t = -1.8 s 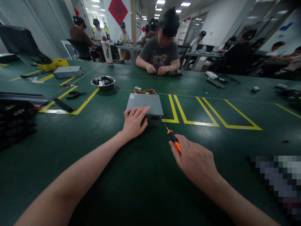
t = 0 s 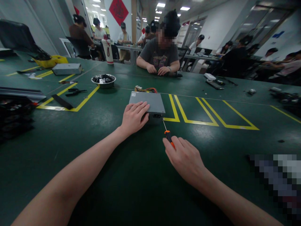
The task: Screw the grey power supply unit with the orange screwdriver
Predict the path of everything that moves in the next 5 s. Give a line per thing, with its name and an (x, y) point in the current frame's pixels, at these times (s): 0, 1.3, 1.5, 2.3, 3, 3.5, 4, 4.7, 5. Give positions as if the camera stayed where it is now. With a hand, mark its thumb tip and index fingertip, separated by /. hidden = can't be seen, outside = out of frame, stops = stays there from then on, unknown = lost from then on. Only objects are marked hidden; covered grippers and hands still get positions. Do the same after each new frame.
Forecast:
orange and black screwdriver: (168, 136) (162, 134) (160, 134) (160, 134) (161, 132) (159, 133) (160, 132) (158, 134) (159, 134)
right hand: (172, 145)/(164, 139) (162, 144)/(159, 137) (158, 143)/(157, 136) (156, 143)/(159, 133) (159, 142)/(160, 131) (162, 145)/(155, 138) (168, 144)/(158, 139) (162, 143)/(157, 137) (161, 144)/(155, 138)

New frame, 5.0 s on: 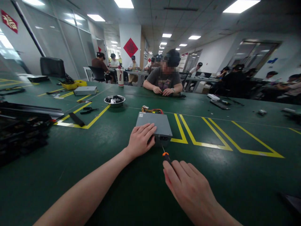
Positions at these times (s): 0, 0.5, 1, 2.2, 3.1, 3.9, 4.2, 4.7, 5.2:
orange and black screwdriver: (167, 159) (168, 158) (170, 155) (173, 158) (166, 164) (171, 161) (165, 161) (169, 161) (181, 165)
right hand: (170, 171)/(163, 163) (174, 172)/(162, 165) (170, 167)/(169, 157) (169, 169)/(172, 159) (157, 179)/(163, 159) (172, 170)/(172, 160) (166, 175)/(161, 165) (172, 173)/(167, 171) (181, 177)/(178, 175)

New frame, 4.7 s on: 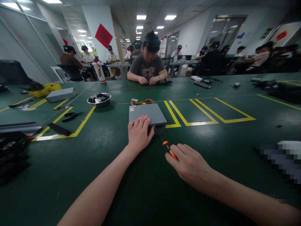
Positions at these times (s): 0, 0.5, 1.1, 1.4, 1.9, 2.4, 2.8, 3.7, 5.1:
orange and black screwdriver: (168, 148) (179, 148) (179, 146) (181, 143) (182, 145) (181, 145) (182, 143) (180, 144) (182, 142)
right hand: (172, 157)/(168, 157) (182, 158)/(178, 158) (182, 157)/(177, 154) (184, 153)/(180, 148) (190, 154)/(179, 151) (190, 156)/(180, 149) (186, 154)/(178, 146) (186, 154)/(179, 149) (184, 152)/(180, 139)

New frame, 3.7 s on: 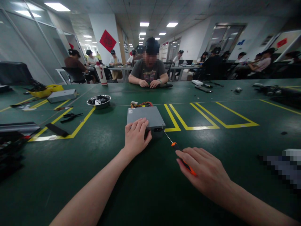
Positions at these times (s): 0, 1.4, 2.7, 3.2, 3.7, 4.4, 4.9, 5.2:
orange and black screwdriver: (177, 149) (179, 146) (181, 145) (180, 146) (183, 148) (172, 155) (175, 153) (171, 153)
right hand: (184, 160)/(177, 154) (181, 158)/(178, 143) (183, 157)/(182, 142) (190, 159)/(177, 155) (183, 154)/(184, 144) (176, 166)/(170, 160) (177, 163)/(174, 159) (176, 164)/(171, 159)

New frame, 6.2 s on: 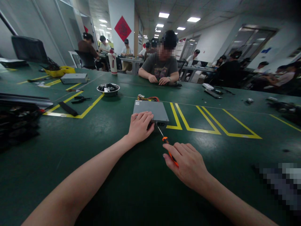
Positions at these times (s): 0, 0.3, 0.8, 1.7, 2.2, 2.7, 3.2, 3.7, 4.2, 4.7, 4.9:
orange and black screwdriver: (167, 143) (165, 141) (162, 145) (159, 148) (162, 146) (162, 144) (165, 144) (165, 143) (166, 139) (167, 140) (168, 141)
right hand: (165, 153)/(164, 145) (170, 152)/(162, 149) (166, 161)/(160, 159) (160, 171)/(155, 166) (164, 167)/(160, 162) (164, 165)/(158, 161) (166, 159)/(161, 156) (166, 158)/(161, 156) (171, 152)/(165, 147) (174, 152)/(164, 146) (170, 154)/(161, 147)

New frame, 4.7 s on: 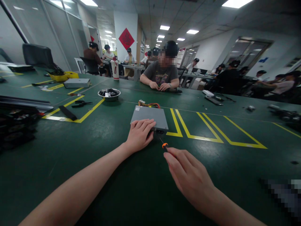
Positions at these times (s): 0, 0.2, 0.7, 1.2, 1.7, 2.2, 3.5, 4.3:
orange and black screwdriver: (166, 149) (167, 150) (165, 153) (165, 149) (164, 150) (165, 151) (175, 157) (177, 156)
right hand: (174, 162)/(164, 155) (170, 164)/(160, 156) (167, 167)/(158, 160) (166, 165)/(159, 159) (167, 166)/(158, 158) (165, 168)/(158, 160) (178, 173)/(172, 169) (178, 168)/(174, 164)

